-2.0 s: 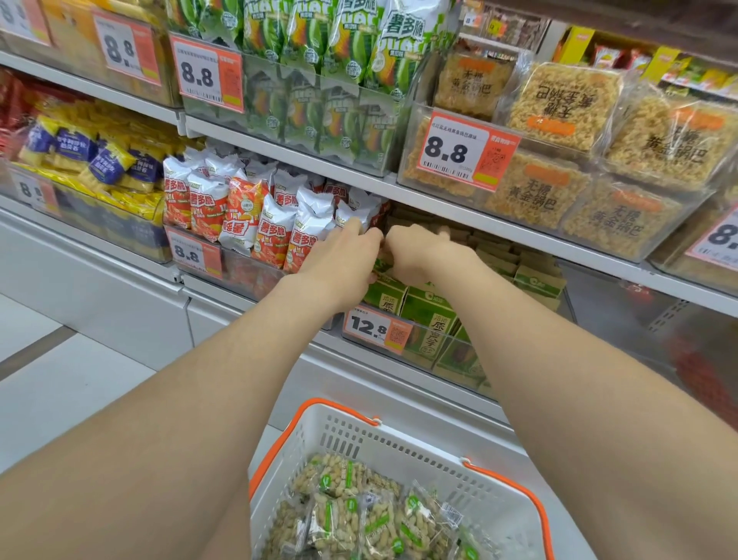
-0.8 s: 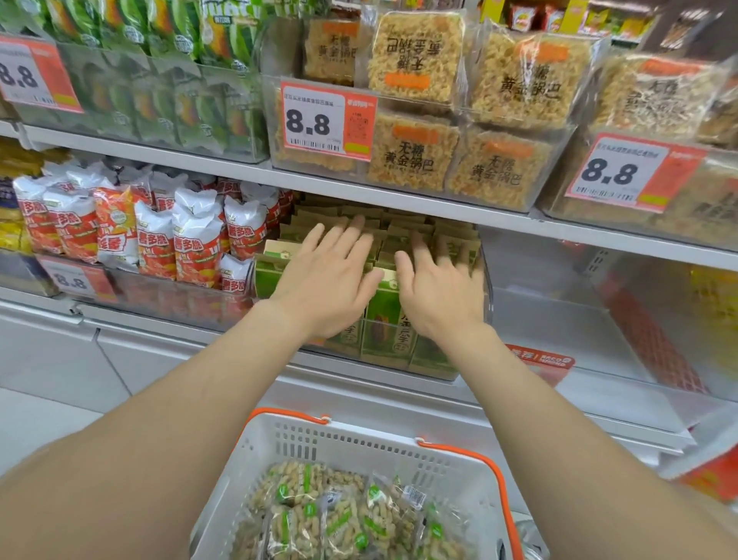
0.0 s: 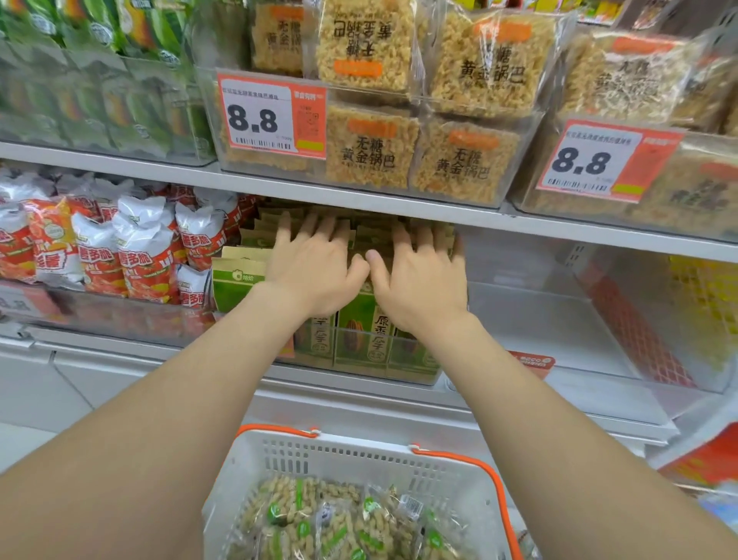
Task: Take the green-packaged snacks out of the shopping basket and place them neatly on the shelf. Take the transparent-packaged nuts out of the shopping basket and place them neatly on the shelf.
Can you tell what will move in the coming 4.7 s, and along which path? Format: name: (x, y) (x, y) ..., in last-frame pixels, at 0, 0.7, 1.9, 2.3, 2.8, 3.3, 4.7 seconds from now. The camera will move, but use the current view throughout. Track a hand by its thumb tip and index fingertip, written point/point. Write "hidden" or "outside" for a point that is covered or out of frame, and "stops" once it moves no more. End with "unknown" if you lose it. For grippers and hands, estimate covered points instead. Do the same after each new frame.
left hand: (359, 254)/(342, 231) (334, 240)/(296, 255) (337, 245)/(300, 263) (344, 246)/(305, 247) (371, 288)/(372, 258) (409, 333)/(403, 272) (451, 512)/(460, 519)
right hand: (377, 254)/(401, 238) (391, 253)/(416, 258) (370, 252)/(382, 264) (381, 243)/(397, 272) (414, 276)/(431, 273) (469, 354)/(467, 340) outside

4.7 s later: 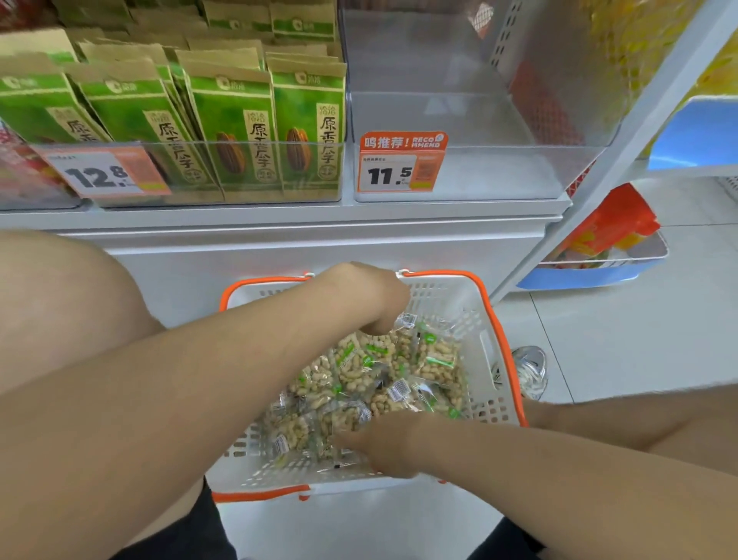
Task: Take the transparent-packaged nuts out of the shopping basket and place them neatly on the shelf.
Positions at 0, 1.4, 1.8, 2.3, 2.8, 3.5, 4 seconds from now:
clear peanut packet with green label: hidden (390, 127) (412, 66) (388, 74) (380, 71) (374, 65) (374, 65)
left hand: (364, 303)/(377, 310) (358, 44)/(387, 97) (369, 84)/(351, 56) (370, 71)/(352, 87) (369, 84)/(352, 101) (348, 93)/(351, 78) (349, 310)/(350, 308)
right hand: (387, 448)/(336, 437) (386, 90)/(405, 106) (441, 31)/(444, 79) (394, 67)/(407, 65) (381, 104)/(369, 95) (404, 46)/(382, 64) (417, 295)/(418, 301)

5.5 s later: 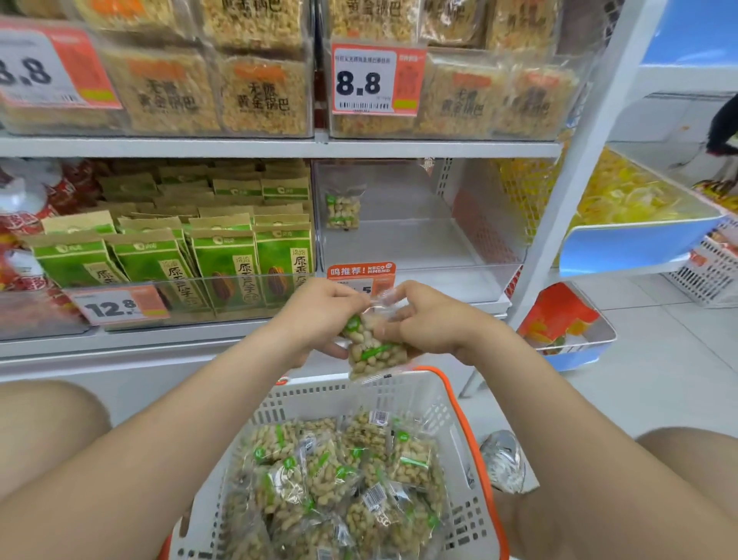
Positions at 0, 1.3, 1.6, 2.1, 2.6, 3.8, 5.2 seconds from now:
clear peanut packet with green label: (375, 343) (344, 216) stops
clear peanut packet with green label: (367, 439) (367, 439) (367, 439) (367, 439) (367, 439) (362, 442) (343, 271)
left hand: (369, 300)/(375, 318) (345, 232)/(323, 250) (343, 232)/(320, 252) (348, 234)/(328, 251) (323, 287)/(312, 282) (313, 376)/(323, 381) (301, 250)/(315, 264)
right hand: (376, 331)/(384, 308) (361, 209)/(365, 212) (341, 214)/(368, 205) (363, 226)/(343, 221) (354, 266)/(357, 283) (386, 438)/(369, 425) (338, 236)/(365, 240)

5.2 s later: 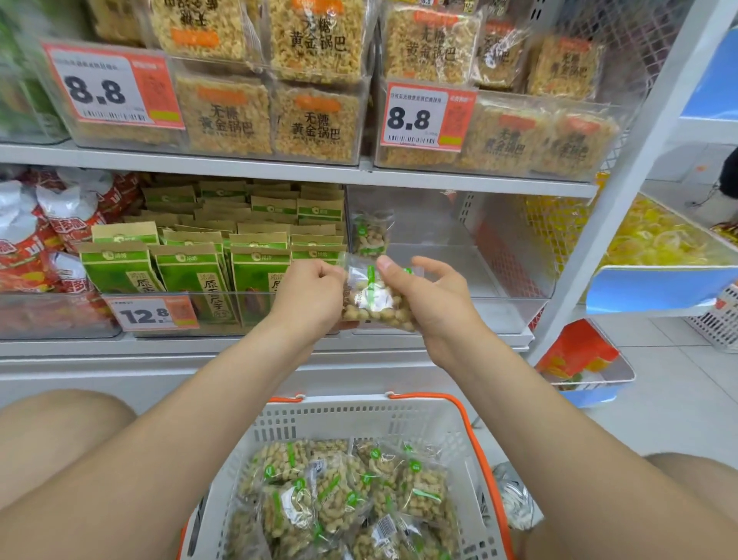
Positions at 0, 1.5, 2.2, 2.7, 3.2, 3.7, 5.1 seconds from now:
clear peanut packet with green label: (376, 296) (400, 245) (369, 239) stops
clear peanut packet with green label: (339, 493) (339, 493) (339, 493) (339, 493) (339, 493) (325, 498) (354, 347)
left hand: (337, 273)/(350, 287) (361, 275)/(355, 267) (369, 283)/(357, 278) (366, 295)/(351, 292) (306, 396)/(289, 395) (338, 384)/(337, 381) (373, 278)/(372, 305)
right hand: (377, 262)/(400, 266) (419, 234)/(416, 247) (381, 245)/(380, 249) (408, 242)/(399, 247) (371, 403)/(380, 410) (341, 504)/(342, 504) (383, 292)/(365, 279)

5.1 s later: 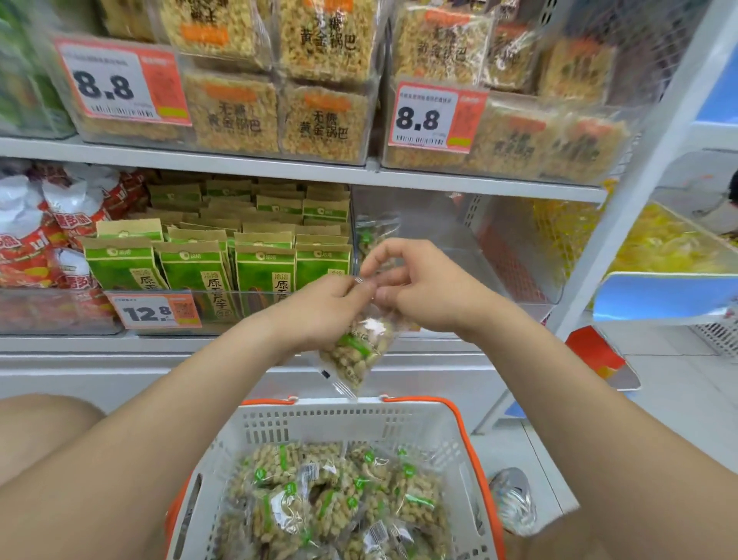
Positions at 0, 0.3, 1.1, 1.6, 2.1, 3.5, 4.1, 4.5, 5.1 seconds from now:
clear peanut packet with green label: (357, 349) (373, 321) (391, 262) (377, 256) (378, 253) (375, 259) stops
clear peanut packet with green label: (280, 516) (280, 516) (280, 516) (280, 516) (280, 516) (280, 516) hidden hidden (352, 389)
left hand: (378, 279)/(377, 307) (359, 248)/(366, 283) (349, 289)/(363, 274) (346, 295)/(359, 295) (350, 292)/(361, 287) (323, 383)/(310, 376) (330, 383)/(326, 377) (299, 369)/(317, 369) (324, 313)/(312, 315)
right hand: (388, 294)/(370, 280) (381, 266)/(388, 263) (397, 251)/(402, 248) (390, 247)/(396, 254) (380, 255)/(413, 259) (299, 525)/(298, 505) outside/(257, 541) (291, 498)/(271, 477) (340, 346)/(345, 350)

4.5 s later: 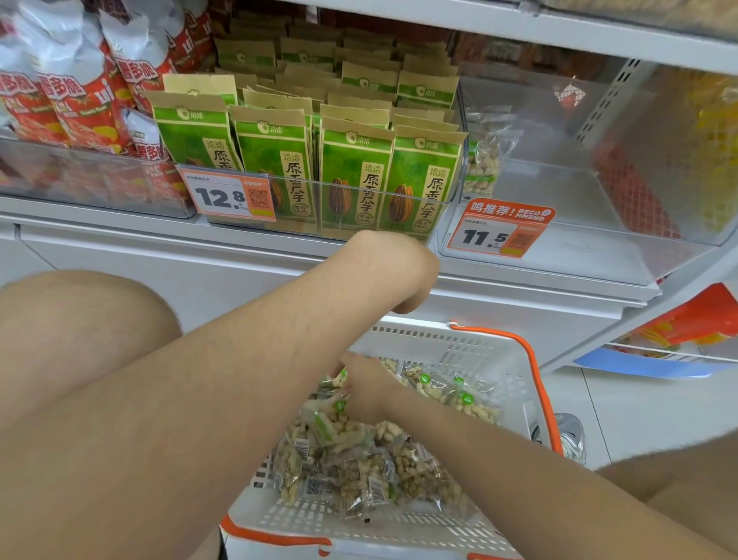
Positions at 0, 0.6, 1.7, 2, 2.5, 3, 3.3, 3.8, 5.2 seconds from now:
clear peanut packet with green label: hidden (442, 312) (523, 147) (485, 170) stops
clear peanut packet with green label: (474, 410) (474, 410) (474, 410) (474, 410) (474, 410) (474, 410) (474, 410) (467, 398) (512, 282)
left hand: (384, 281)/(399, 284) (422, 219)/(409, 219) (479, 188)/(492, 180) (463, 206)/(476, 202) (473, 204)/(462, 204) (442, 309)/(428, 299) (439, 355)/(434, 343) (455, 360)/(451, 352) (570, 254)/(496, 256)
right hand: (352, 404)/(334, 381) (437, 261)/(446, 265) (547, 125)/(568, 132) (497, 172)/(506, 162) (511, 175)/(541, 174) (523, 247)/(531, 258) (507, 352)/(515, 357) (496, 434)/(439, 406) (541, 202)/(538, 207)

